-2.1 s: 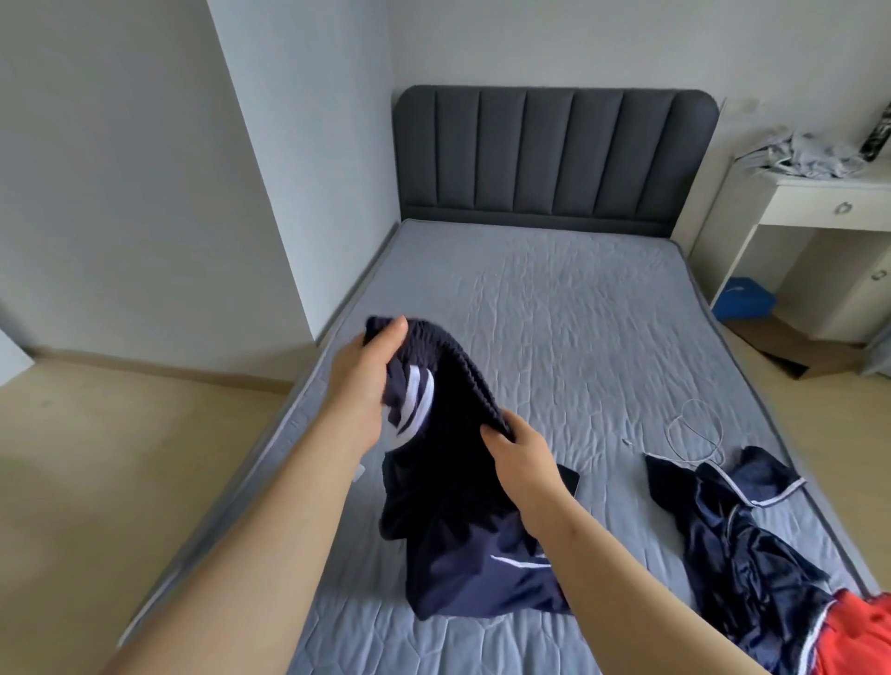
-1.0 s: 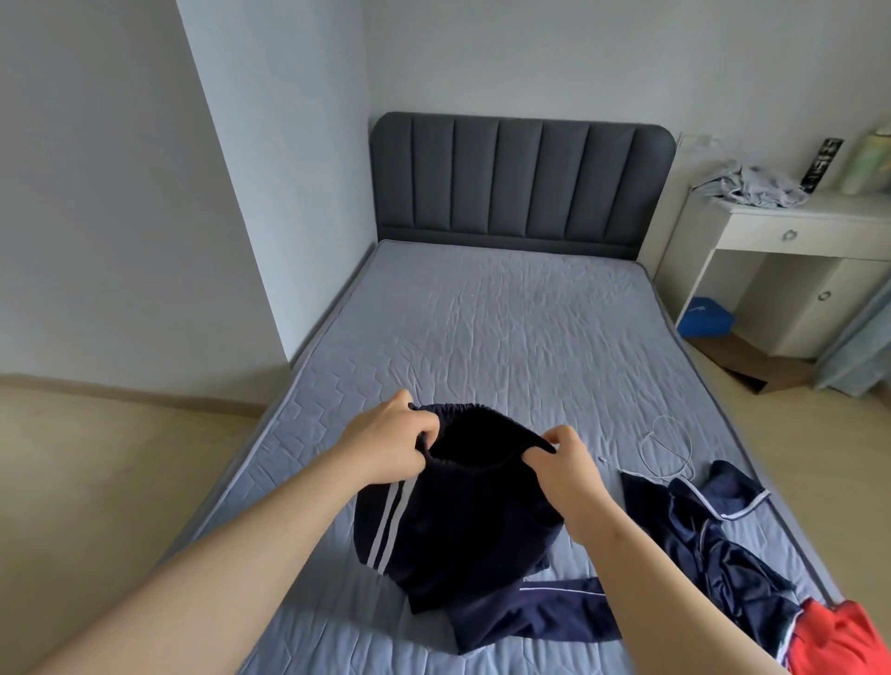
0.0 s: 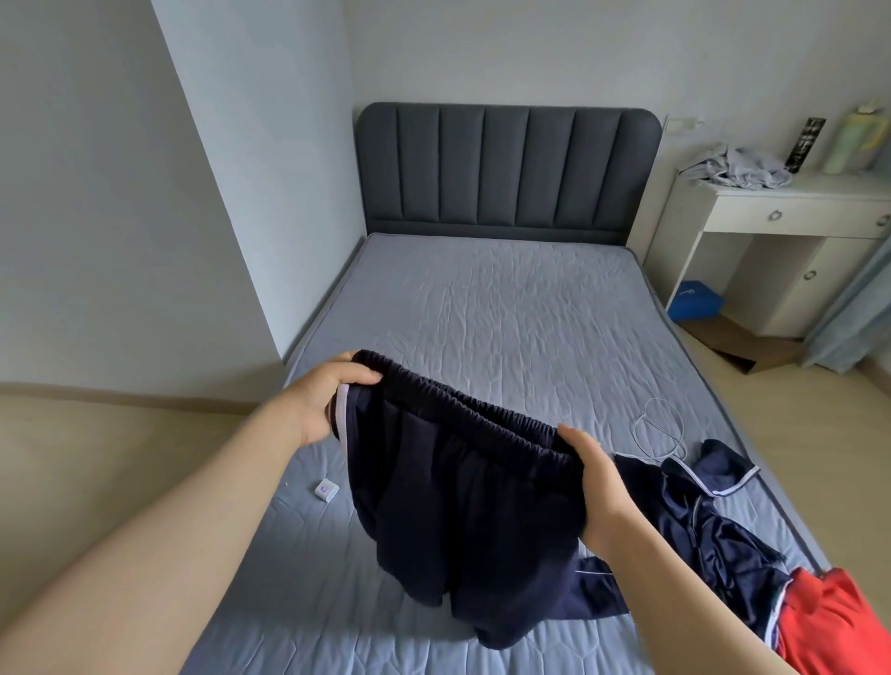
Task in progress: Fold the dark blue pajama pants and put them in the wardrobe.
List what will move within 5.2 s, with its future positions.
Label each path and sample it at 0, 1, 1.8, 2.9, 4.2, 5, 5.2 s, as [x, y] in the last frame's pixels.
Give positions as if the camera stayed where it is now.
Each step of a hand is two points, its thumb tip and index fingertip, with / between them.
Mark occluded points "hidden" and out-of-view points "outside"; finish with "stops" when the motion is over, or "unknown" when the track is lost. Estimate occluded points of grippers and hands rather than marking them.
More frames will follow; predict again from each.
dark blue pants with white side stripes: [466, 508] [445, 520] [482, 516] [518, 313] [458, 297] [447, 143] [448, 290]
left hand: [386, 383]/[379, 373] [334, 376]/[363, 380] [458, 379]/[445, 391] [430, 108]/[440, 105] [379, 145]/[381, 134] outside [396, 200]/[391, 182]
right hand: [543, 429]/[523, 448] [479, 475]/[502, 451] [498, 376]/[492, 385] [499, 96]/[521, 83] [490, 129]/[491, 143] [512, 17]/outside [508, 223]/[498, 201]

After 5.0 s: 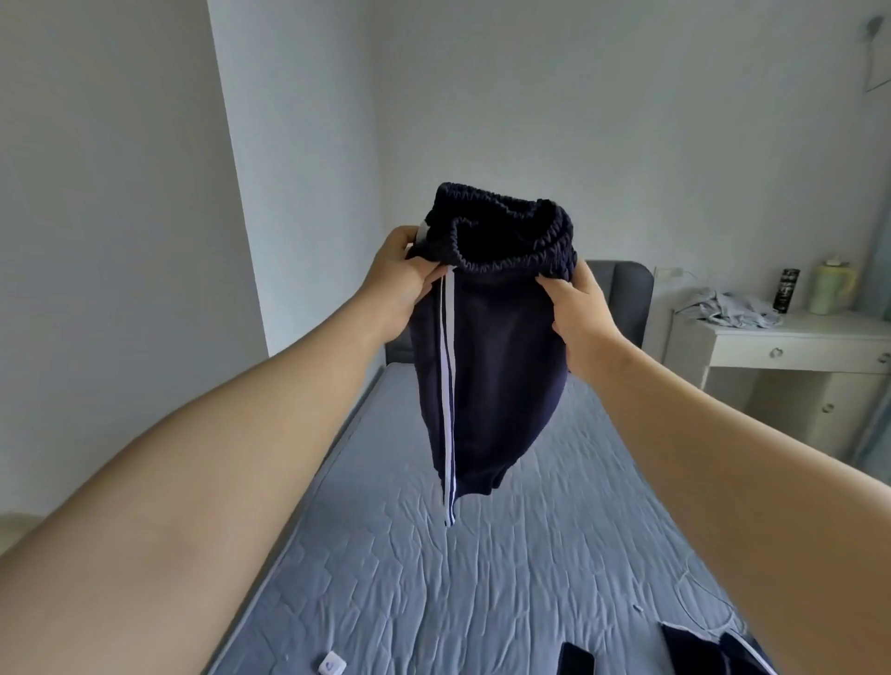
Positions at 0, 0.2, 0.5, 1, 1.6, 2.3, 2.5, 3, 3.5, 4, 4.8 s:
dark blue pants with white side stripes: [490, 355] [491, 477] outside outside outside outside outside outside outside [473, 665] [467, 661]
left hand: [446, 247]/[440, 233] [446, 397]/[444, 387] outside outside [434, 665]/[432, 653] outside/[431, 662] outside outside outside [422, 628]/[419, 601] [428, 596]/[422, 562]
right hand: [540, 272]/[536, 251] [544, 418]/[534, 401] outside outside outside outside/[511, 670] outside outside outside [516, 638]/[522, 641] [513, 582]/[526, 571]

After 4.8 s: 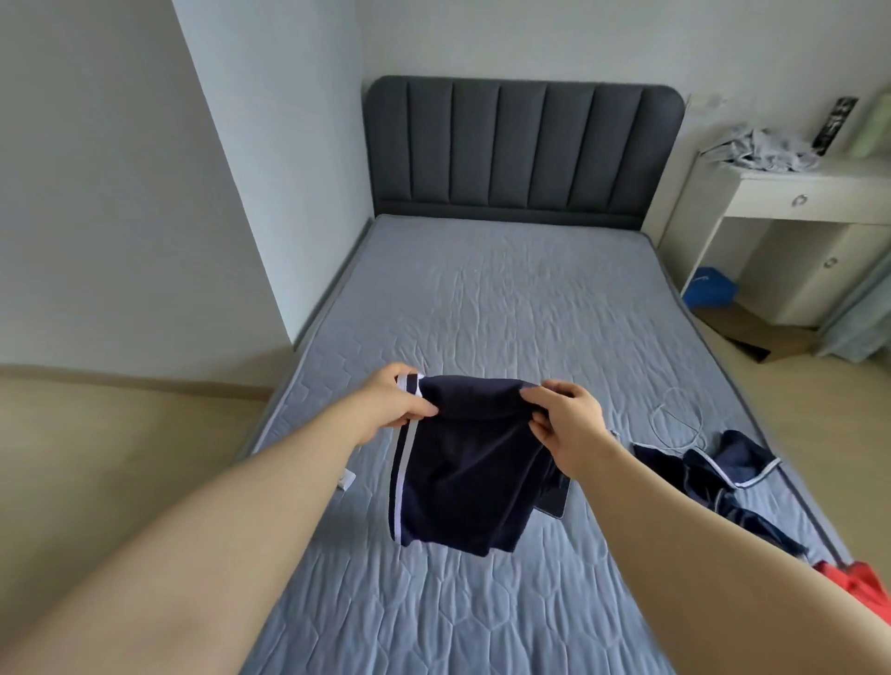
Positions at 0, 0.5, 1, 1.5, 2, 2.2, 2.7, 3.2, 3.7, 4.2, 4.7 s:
dark blue pants with white side stripes: [471, 459] [470, 434] [473, 513] [485, 508] [484, 547] [476, 519] [475, 544] [473, 581] [469, 594] [464, 595] [399, 550]
left hand: [432, 407]/[425, 379] [414, 386]/[398, 371] [415, 452]/[417, 434] [405, 464]/[421, 459] [435, 458]/[436, 455] [437, 447]/[446, 454] [426, 544]/[441, 549] [449, 598]/[432, 608] [446, 600]/[436, 608] [434, 590]/[440, 601] [354, 555]/[362, 566]
right hand: [520, 394]/[533, 384] [533, 377]/[536, 375] [530, 411]/[530, 408] [553, 456]/[546, 460] [535, 460]/[536, 462] [536, 467]/[530, 460] [529, 560]/[519, 555] [515, 621]/[520, 626] [486, 596]/[499, 607] [482, 588]/[480, 602] [420, 521]/[420, 537]

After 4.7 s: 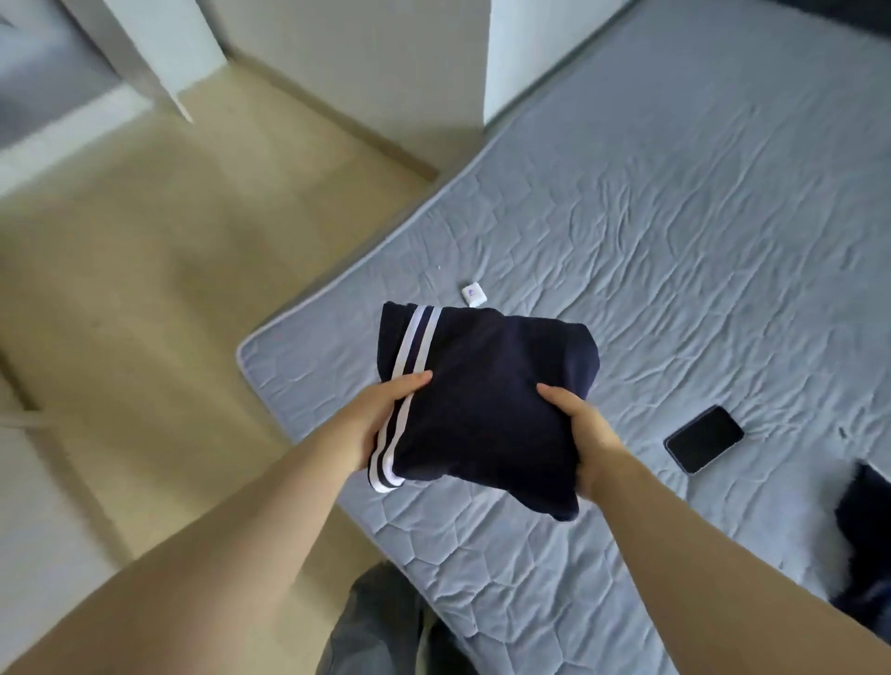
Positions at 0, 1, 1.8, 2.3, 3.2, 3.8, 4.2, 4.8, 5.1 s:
dark blue pants with white side stripes: [487, 401] outside outside outside outside outside outside outside outside
left hand: [435, 375]/[440, 389] outside outside outside outside outside outside outside outside
right hand: [528, 384]/[519, 400] outside outside outside outside outside outside outside outside

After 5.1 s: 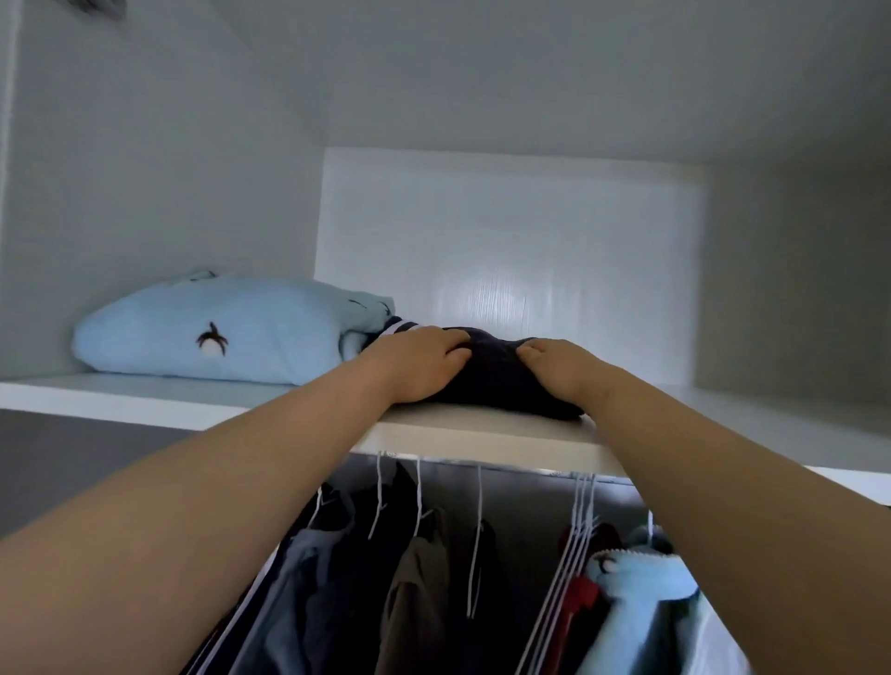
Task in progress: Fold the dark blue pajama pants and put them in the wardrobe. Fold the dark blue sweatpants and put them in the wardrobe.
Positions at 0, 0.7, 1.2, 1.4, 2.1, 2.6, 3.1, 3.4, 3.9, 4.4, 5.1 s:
dark blue pants with white side stripes: [490, 373] [468, 355] [468, 355] [468, 355] hidden hidden hidden hidden hidden hidden hidden
left hand: [464, 342]/[467, 336] [447, 347]/[461, 343] [511, 558]/[530, 590] outside unknown
right hand: [518, 343]/[511, 359] [570, 364]/[576, 383] [621, 642]/[582, 602] unknown

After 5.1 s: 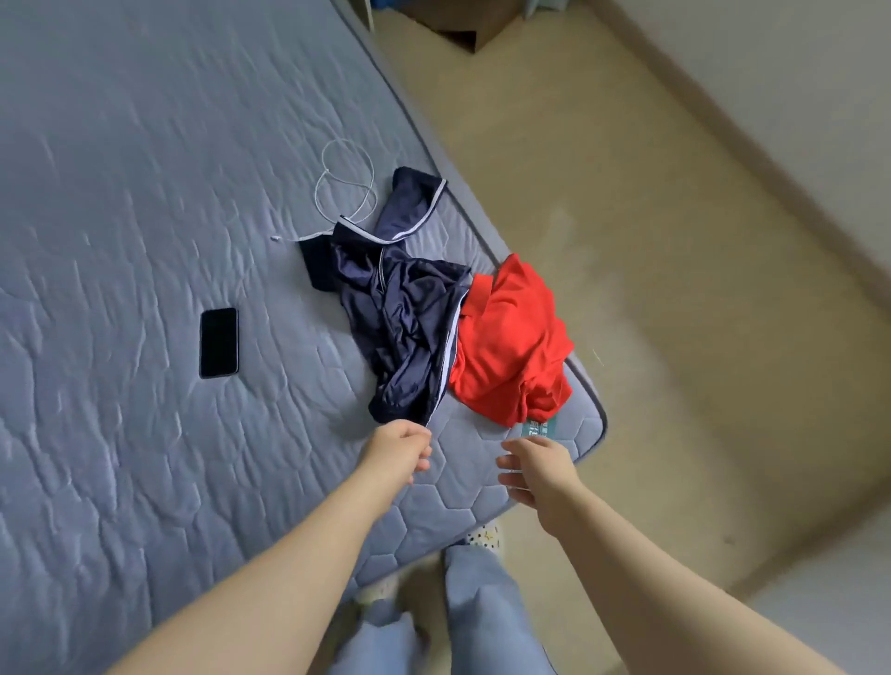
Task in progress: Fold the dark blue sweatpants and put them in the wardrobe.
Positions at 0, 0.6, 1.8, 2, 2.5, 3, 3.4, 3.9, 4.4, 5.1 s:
shiny navy pants with white side stripes: [397, 306] [397, 306] [268, 307] [216, 233] outside outside outside outside outside outside
left hand: [423, 435]/[434, 438] [411, 401]/[396, 369] [107, 231]/[104, 230] outside unknown
right hand: [506, 447]/[502, 444] [488, 415]/[484, 414] [232, 249]/[225, 250] outside unknown

